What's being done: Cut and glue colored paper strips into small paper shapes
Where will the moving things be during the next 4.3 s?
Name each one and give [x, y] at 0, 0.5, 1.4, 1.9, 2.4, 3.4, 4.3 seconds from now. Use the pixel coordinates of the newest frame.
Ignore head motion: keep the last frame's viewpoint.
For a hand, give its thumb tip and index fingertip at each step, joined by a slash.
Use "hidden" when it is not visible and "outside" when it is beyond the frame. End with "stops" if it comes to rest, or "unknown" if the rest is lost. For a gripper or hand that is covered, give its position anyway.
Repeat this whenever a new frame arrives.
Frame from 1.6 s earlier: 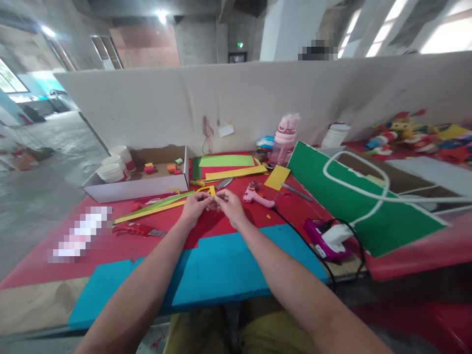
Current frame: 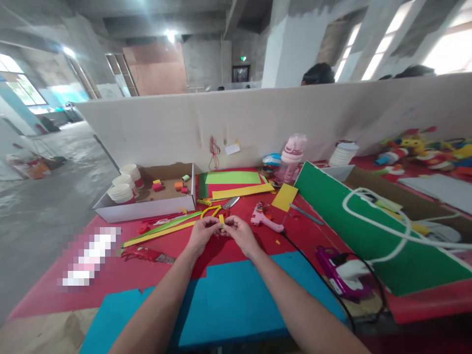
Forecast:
pink hot glue gun: [262, 218] [262, 218] [262, 218] [262, 218] [262, 218] [260, 216] [251, 219]
right hand: [222, 225]/[225, 224] [224, 224]/[226, 223] [228, 219]/[228, 218] [221, 225]/[221, 223] [222, 223]/[222, 222] [260, 220]/[257, 215] [247, 228]/[251, 223]

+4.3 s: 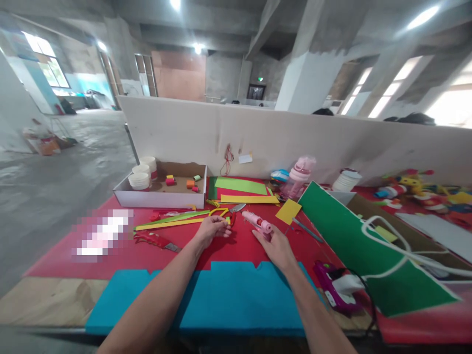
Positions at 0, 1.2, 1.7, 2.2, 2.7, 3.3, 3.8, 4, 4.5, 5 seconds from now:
pink hot glue gun: [258, 223] [245, 234] [245, 233] [245, 233] [245, 233] [246, 234] [255, 228] [267, 223] [260, 227] [266, 230]
right hand: [255, 229]/[258, 226] [243, 240]/[243, 233] [242, 241]/[242, 232] [243, 240]/[243, 233] [243, 240]/[243, 233] [243, 240]/[243, 233] [252, 237]/[251, 231] [264, 229]/[267, 224] [257, 227]/[253, 216] [232, 220]/[233, 213]

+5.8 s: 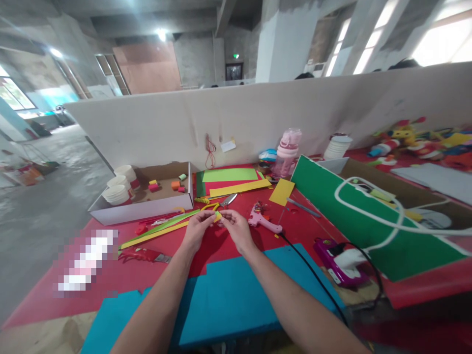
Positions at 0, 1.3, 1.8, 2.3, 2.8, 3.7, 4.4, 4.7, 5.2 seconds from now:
pink hot glue gun: [260, 219] [260, 219] [260, 219] [260, 219] [260, 219] [260, 219] [251, 219] [241, 219] [236, 225]
left hand: [217, 216]/[217, 214] [218, 221]/[225, 215] [219, 222]/[227, 216] [216, 215]/[218, 221] [217, 216]/[218, 215] [218, 218]/[215, 218] stops
right hand: [220, 217]/[220, 212] [223, 217]/[223, 214] [225, 214]/[226, 215] [223, 215]/[223, 212] [219, 218]/[223, 216] [242, 217]/[241, 214] [261, 226]/[260, 219] [249, 231]/[250, 222] [244, 236]/[244, 232]

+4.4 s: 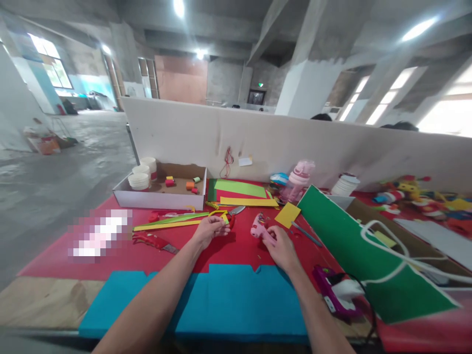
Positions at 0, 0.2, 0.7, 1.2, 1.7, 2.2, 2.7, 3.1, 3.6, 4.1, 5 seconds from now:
pink hot glue gun: [259, 230] [254, 227] [249, 230] [245, 232] [245, 231] [244, 232] [244, 232] [244, 233] [244, 232] [246, 232] [270, 234]
right hand: [266, 239]/[266, 232] [258, 240]/[259, 232] [254, 242]/[253, 239] [250, 243]/[249, 240] [249, 243]/[249, 241] [250, 243]/[249, 241] [250, 244]/[249, 242] [250, 244]/[249, 242] [250, 244]/[250, 242] [253, 245]/[253, 239] [230, 223]/[230, 218]

